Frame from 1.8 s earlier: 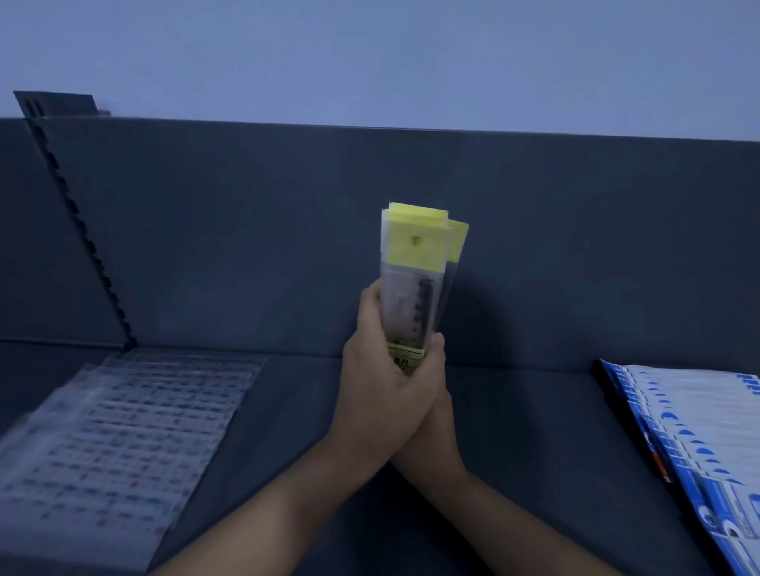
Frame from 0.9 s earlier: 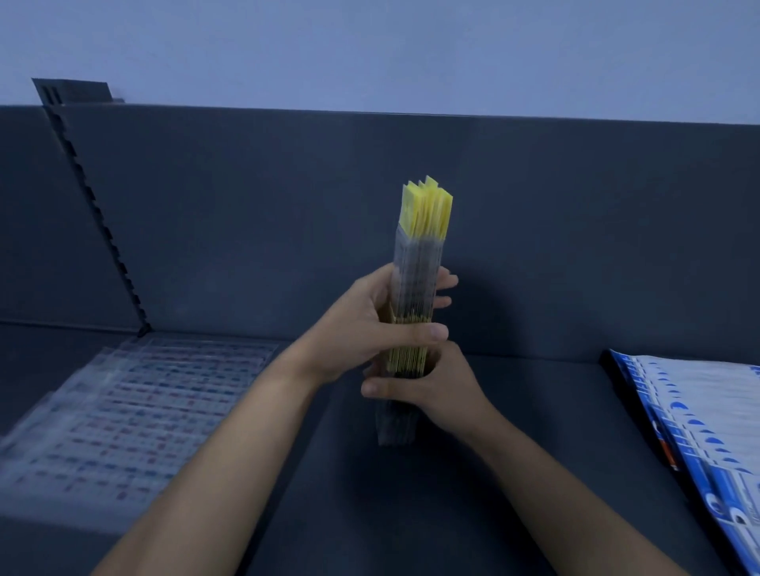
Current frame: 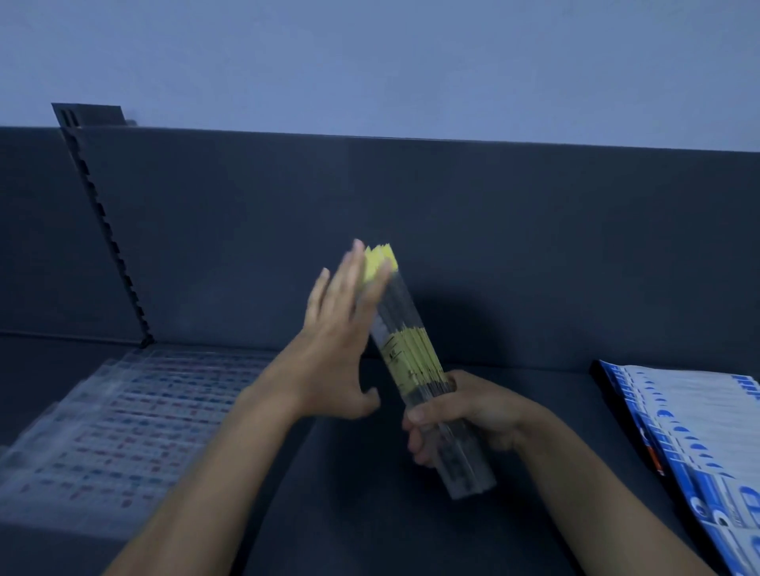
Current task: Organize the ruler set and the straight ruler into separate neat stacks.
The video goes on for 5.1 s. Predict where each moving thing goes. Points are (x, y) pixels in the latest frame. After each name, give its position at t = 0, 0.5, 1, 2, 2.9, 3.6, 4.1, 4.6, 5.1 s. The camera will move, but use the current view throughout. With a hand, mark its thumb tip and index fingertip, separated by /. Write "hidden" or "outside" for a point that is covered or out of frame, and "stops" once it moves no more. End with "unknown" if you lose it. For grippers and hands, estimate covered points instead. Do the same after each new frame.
bundle of clear straight rulers with yellow labels: (417, 368) (413, 389) (417, 379) (411, 391) (413, 381) (415, 414) (416, 426) (413, 436) (410, 451)
left hand: (376, 390)/(385, 259) (385, 381)/(394, 371) (395, 393)/(403, 368) (396, 406)/(394, 386) (400, 384)/(399, 371) (418, 414)/(396, 364) (420, 432)/(392, 371) (389, 422)/(373, 374) (385, 437)/(363, 377)
right hand: (407, 426)/(406, 430) (436, 413)/(432, 370) (433, 393)/(426, 367) (425, 410)/(426, 380) (442, 395)/(434, 379) (411, 431)/(442, 369) (406, 492)/(441, 374) (422, 432)/(442, 381) (425, 444)/(444, 391)

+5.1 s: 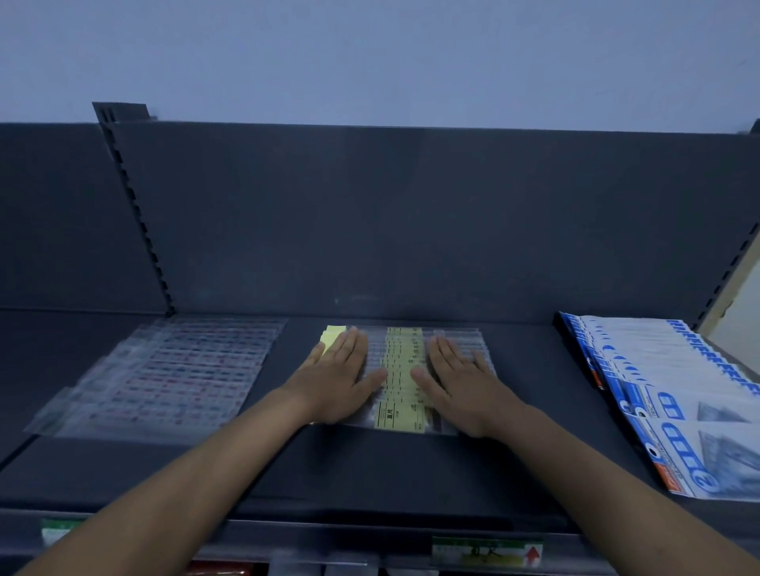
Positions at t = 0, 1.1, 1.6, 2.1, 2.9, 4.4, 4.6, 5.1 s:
stack of blue-and-white triangle ruler set packs: (671, 388) (671, 388) (671, 388) (671, 388) (671, 388) (627, 359) (642, 360) (676, 376)
left hand: (382, 371)/(362, 329) (389, 353)/(367, 323) (388, 347)/(365, 316) (382, 365)/(358, 327) (592, 393)/(570, 325) (641, 387)/(562, 301) (659, 393)/(598, 293) (694, 424)/(608, 292)
right hand: (415, 372)/(430, 336) (407, 363)/(432, 328) (405, 352)/(430, 319) (415, 367)/(433, 330) (635, 403)/(634, 341) (700, 358)/(679, 318) (723, 366)/(683, 314) outside

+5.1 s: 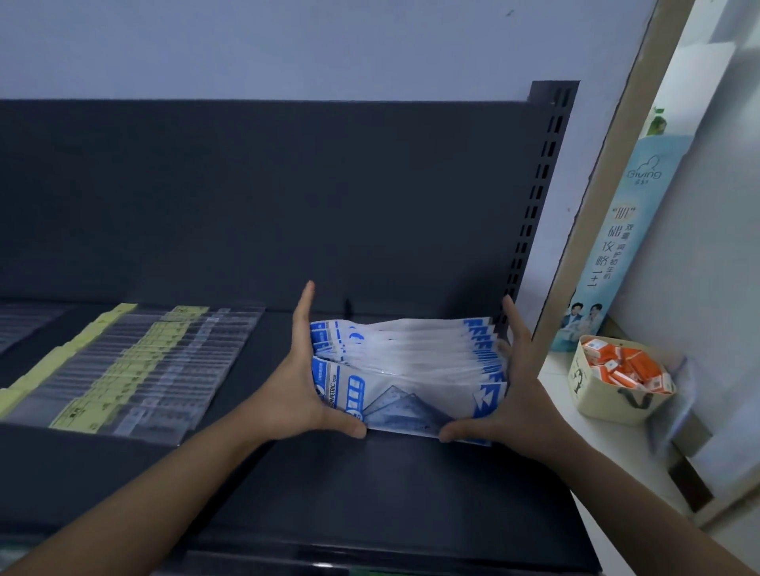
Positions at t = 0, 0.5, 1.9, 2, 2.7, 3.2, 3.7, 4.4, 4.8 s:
stack of blue-and-white triangle ruler set packs: (407, 375) (411, 378) (403, 427) (401, 426) (401, 421) stops
left hand: (365, 431)/(308, 286) (363, 422)/(380, 353) (401, 388)/(396, 346) (402, 389)/(397, 346) (394, 345)/(379, 322) (360, 319)/(356, 325) (355, 331)/(356, 317) (361, 316)/(352, 310) (398, 349)/(388, 328)
right hand: (438, 436)/(495, 303) (447, 423)/(456, 351) (411, 386)/(427, 348) (411, 388)/(427, 350) (413, 355)/(429, 321) (455, 320)/(467, 323) (452, 310)/(453, 323) (460, 314)/(471, 307) (414, 345)/(419, 335)

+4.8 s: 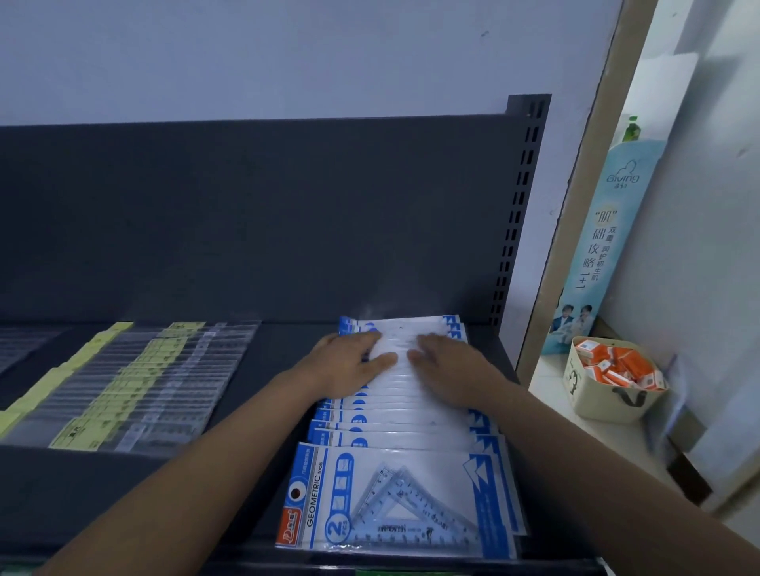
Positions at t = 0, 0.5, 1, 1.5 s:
left hand: (394, 353)/(384, 334) (386, 353)/(371, 326) (398, 414)/(387, 363) (400, 417)/(391, 368)
right hand: (410, 348)/(414, 339) (411, 352)/(417, 324) (409, 406)/(416, 361) (409, 411)/(415, 364)

